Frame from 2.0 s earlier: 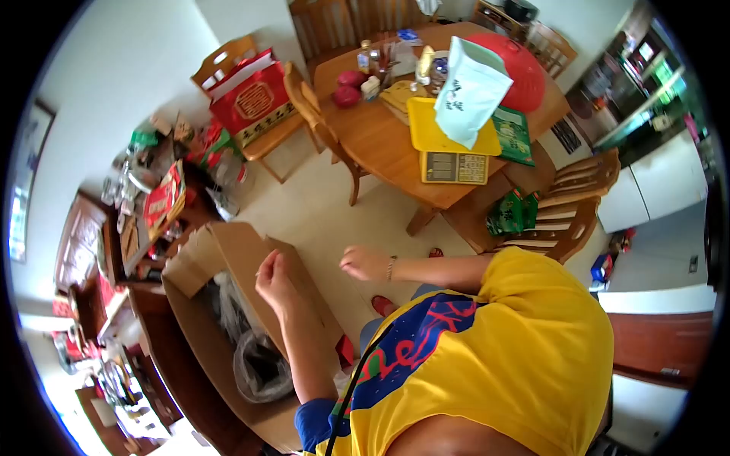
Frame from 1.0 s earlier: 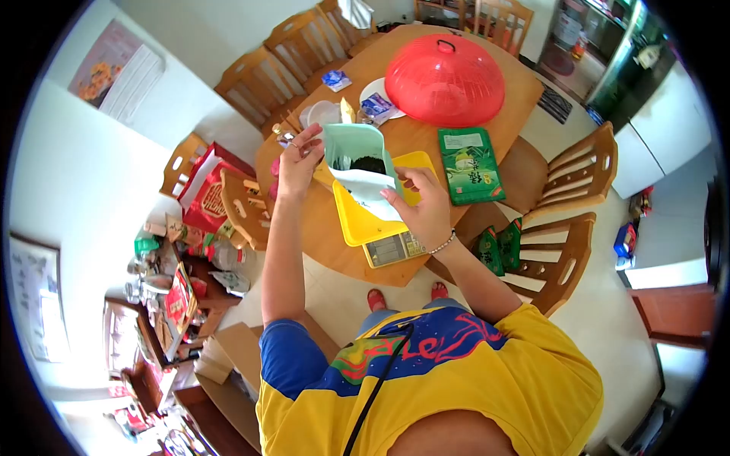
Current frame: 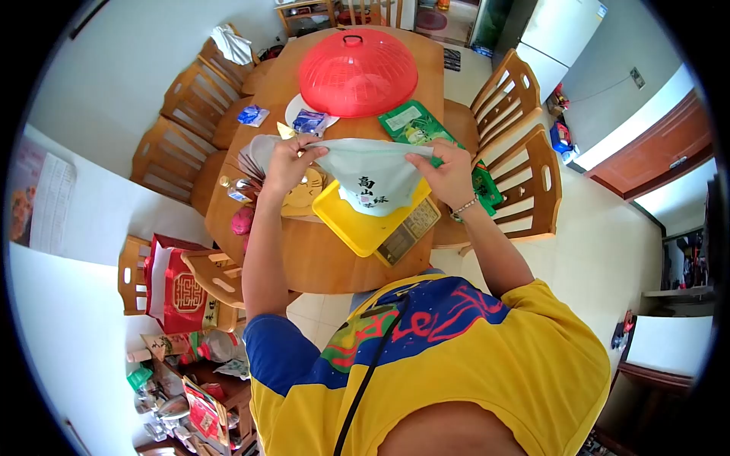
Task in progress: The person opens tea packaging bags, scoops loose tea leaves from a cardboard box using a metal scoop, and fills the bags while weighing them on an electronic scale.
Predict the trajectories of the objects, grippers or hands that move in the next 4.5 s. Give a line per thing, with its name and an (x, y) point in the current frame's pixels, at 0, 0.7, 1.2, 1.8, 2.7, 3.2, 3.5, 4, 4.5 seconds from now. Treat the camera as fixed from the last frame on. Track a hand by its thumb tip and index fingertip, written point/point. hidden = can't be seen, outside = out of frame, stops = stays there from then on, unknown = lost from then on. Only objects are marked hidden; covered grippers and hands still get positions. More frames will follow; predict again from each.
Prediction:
pale mint tea pouch: (371, 176) (372, 177) (375, 184) (384, 191) (440, 204) (455, 190) (457, 162) (471, 154) (485, 157)
left hand: (323, 151)/(322, 145) (335, 156)/(336, 140) (353, 163)/(345, 151) (378, 159)/(377, 149) (439, 186)/(432, 170) (434, 163)/(433, 148) (410, 134)/(411, 124) (490, 114)/(488, 109) (469, 102)/(466, 97)
right hand: (410, 159)/(416, 152) (389, 161)/(395, 144) (376, 159)/(386, 153) (397, 162)/(400, 156) (477, 176)/(484, 168) (510, 164)/(516, 153) (514, 139)/(517, 127) (523, 130)/(517, 118) (525, 130)/(521, 123)

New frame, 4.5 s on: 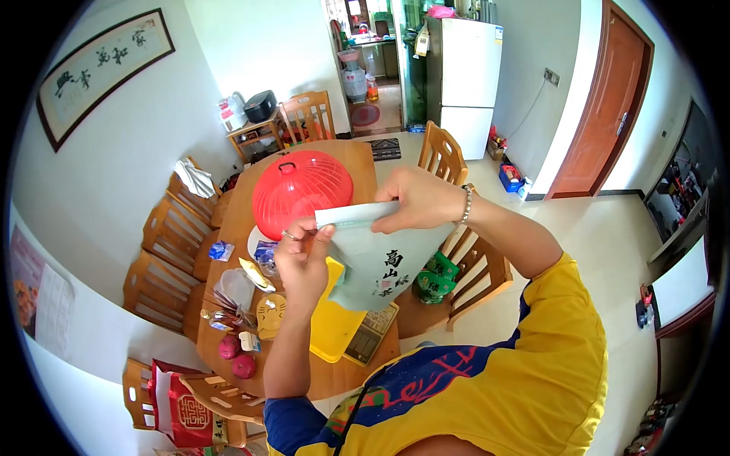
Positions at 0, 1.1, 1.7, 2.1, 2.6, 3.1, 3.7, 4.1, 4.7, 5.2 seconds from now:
pale mint tea pouch: (382, 255) (332, 263) (299, 257) (304, 251) (377, 258) (448, 221) (432, 236) (428, 249) (422, 240) (415, 264)
filled dark green tea pouch: (431, 286) (431, 286) (431, 286) (431, 286) (431, 286) (431, 286) (431, 286) (427, 283) (431, 251) (401, 208)
filled dark green tea pouch: (443, 269) (443, 269) (443, 269) (443, 269) (443, 269) (443, 269) (439, 256) (438, 260) (451, 240) (441, 198)
left hand: (329, 228)/(326, 225) (256, 233)/(251, 239) (222, 239)/(220, 242) (227, 253)/(222, 251) (348, 263)/(343, 259) (438, 213)/(427, 218) (427, 228)/(418, 231) (422, 242)/(415, 251) (413, 232)/(405, 238) (389, 234)/(376, 245)
right hand: (381, 229)/(381, 223) (353, 231)/(362, 219) (357, 213)/(356, 205) (338, 199)/(340, 193) (384, 206)/(381, 198) (456, 172)/(451, 171) (447, 283)/(452, 273) (446, 280)/(448, 275) (438, 223)/(443, 225) (424, 179)/(429, 179)

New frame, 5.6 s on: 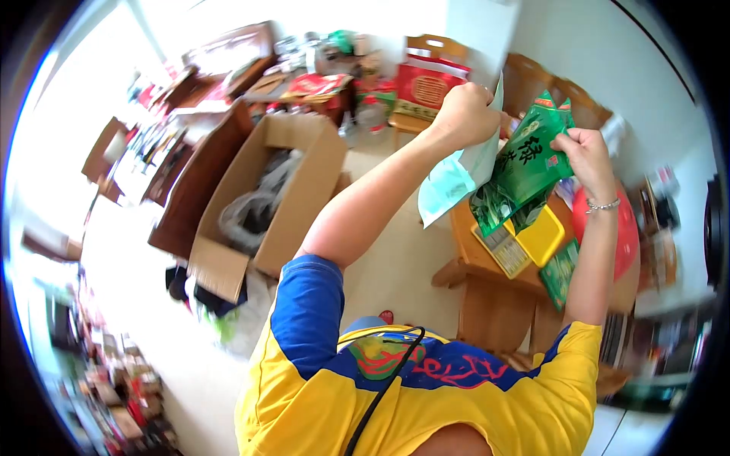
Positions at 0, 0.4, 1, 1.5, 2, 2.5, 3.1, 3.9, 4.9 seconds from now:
pale mint tea pouch: (462, 169) (318, 225) (204, 416) (185, 453) (157, 438) (144, 434) (134, 426) (136, 425) (149, 418)
filled dark green tea pouch: (522, 165) (367, 166) (200, 377) (172, 429) (147, 423) (138, 421) (130, 418) (137, 417) (155, 413)
filled dark green tea pouch: (552, 160) (390, 148) (196, 374) (168, 421) (142, 412) (133, 413) (124, 410) (137, 409) (156, 405)
left hand: (501, 117)/(485, 111) (314, 166)/(300, 171) (169, 402)/(168, 403) (160, 443)/(164, 447) (149, 438)/(153, 441) (140, 433)/(143, 436) (134, 427)/(136, 430) (138, 425)/(140, 428) (152, 420)/(153, 422)
right hand: (557, 138)/(556, 149) (374, 139)/(384, 146) (168, 382)/(176, 373) (151, 428)/(151, 419) (133, 421)/(134, 417) (127, 418)/(128, 416) (123, 414)/(124, 413) (134, 417)/(134, 415) (153, 412)/(154, 411)

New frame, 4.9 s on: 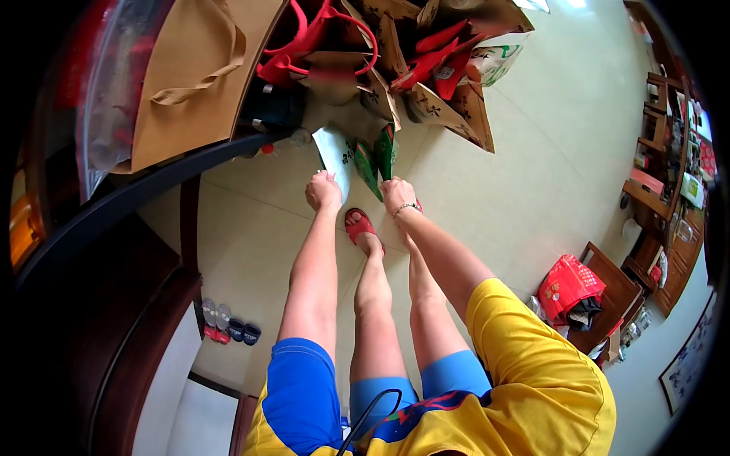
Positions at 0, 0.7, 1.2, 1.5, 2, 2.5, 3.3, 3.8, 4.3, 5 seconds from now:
pale mint tea pouch: (334, 157) (337, 145) (337, 145) (337, 145) (340, 151) (334, 131) (336, 140) (336, 140) hidden hidden
filled dark green tea pouch: (365, 166) (368, 157) (374, 136) (370, 124) (373, 125) (373, 125) (373, 125) hidden hidden hidden
filled dark green tea pouch: (387, 152) (392, 158) (403, 132) (403, 113) (407, 117) (407, 117) (407, 117) hidden hidden hidden
left hand: (334, 173)/(330, 177) (372, 176)/(363, 180) (371, 145)/(367, 152) (373, 136)/(371, 140) (327, 149)/(314, 150) (321, 136)/(320, 142) (442, 199)/(434, 197) (538, 308)/(535, 298) (557, 388)/(559, 379) (499, 441)/(500, 437)
right hand: (382, 187)/(385, 190) (395, 178)/(396, 172) (407, 151)/(408, 154) (412, 131)/(412, 128) (417, 153)/(426, 136) (421, 155)/(426, 139) (527, 235)/(527, 222) (546, 350)/(550, 340) (525, 428)/(527, 423) (469, 450)/(468, 448)

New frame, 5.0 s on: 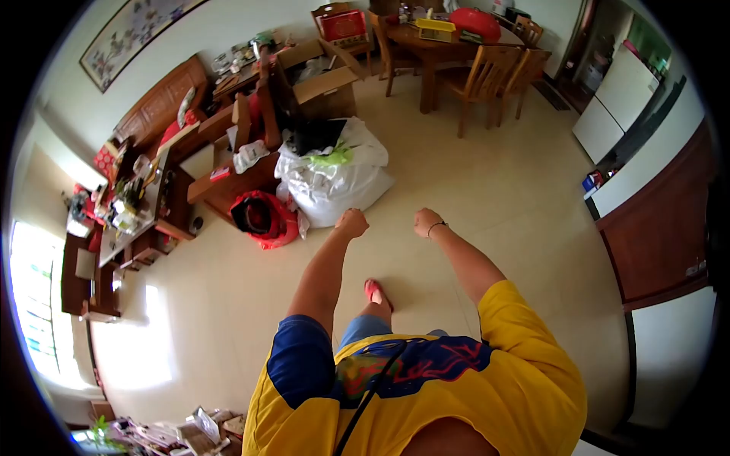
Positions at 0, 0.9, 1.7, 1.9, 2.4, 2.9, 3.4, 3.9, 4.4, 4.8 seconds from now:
empty green tea pouch: hidden (471, 37) (471, 37) (471, 37) (471, 37) (470, 35) (470, 35) (466, 25) outside outside
left hand: (361, 226)/(359, 226) (433, 91)/(429, 93) (440, 34)/(438, 34) (443, 31)/(442, 32) (453, 24)/(452, 24) (459, 24)/(459, 26) (455, 22)/(455, 23) (456, 17)/(456, 18) outside outside
right hand: (419, 225)/(420, 225) (468, 102)/(469, 103) (463, 44)/(462, 45) (463, 40)/(463, 41) (467, 37)/(467, 36) (467, 39)/(468, 38) (467, 38)/(468, 37) (468, 20)/(469, 21) outside outside

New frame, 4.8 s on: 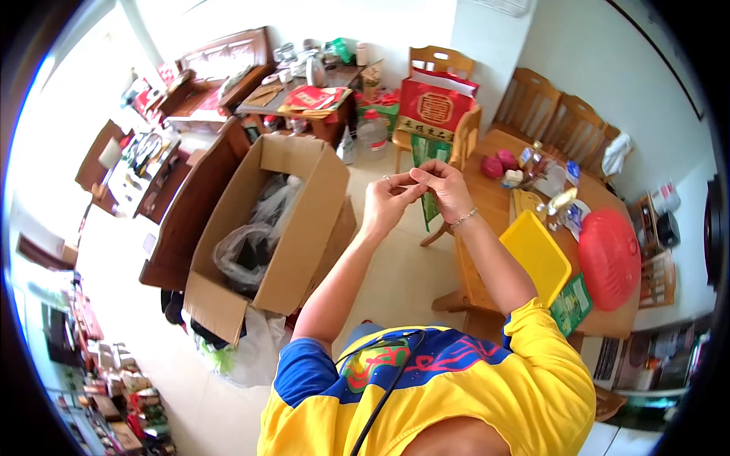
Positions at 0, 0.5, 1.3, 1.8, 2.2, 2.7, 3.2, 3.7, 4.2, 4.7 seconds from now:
empty green tea pouch: (430, 173) (281, 209) (241, 183) (219, 197) (222, 215) (227, 200) (218, 202) (223, 194) (233, 211) (230, 203)
left hand: (423, 185)/(418, 178) (267, 201)/(272, 197) (218, 198)/(218, 200) (211, 215)/(211, 215) (203, 228)/(205, 228) (209, 218)/(208, 222) (214, 219)/(213, 218) (219, 209)/(219, 212) (228, 215)/(229, 217) (225, 204)/(225, 205)
right hand: (416, 170)/(420, 171) (267, 188)/(271, 190) (221, 200)/(230, 201) (212, 213)/(221, 219) (208, 224)/(216, 231) (210, 214)/(218, 216) (220, 205)/(230, 209) (226, 205)/(219, 200) (240, 226)/(235, 223) (233, 208)/(228, 209)

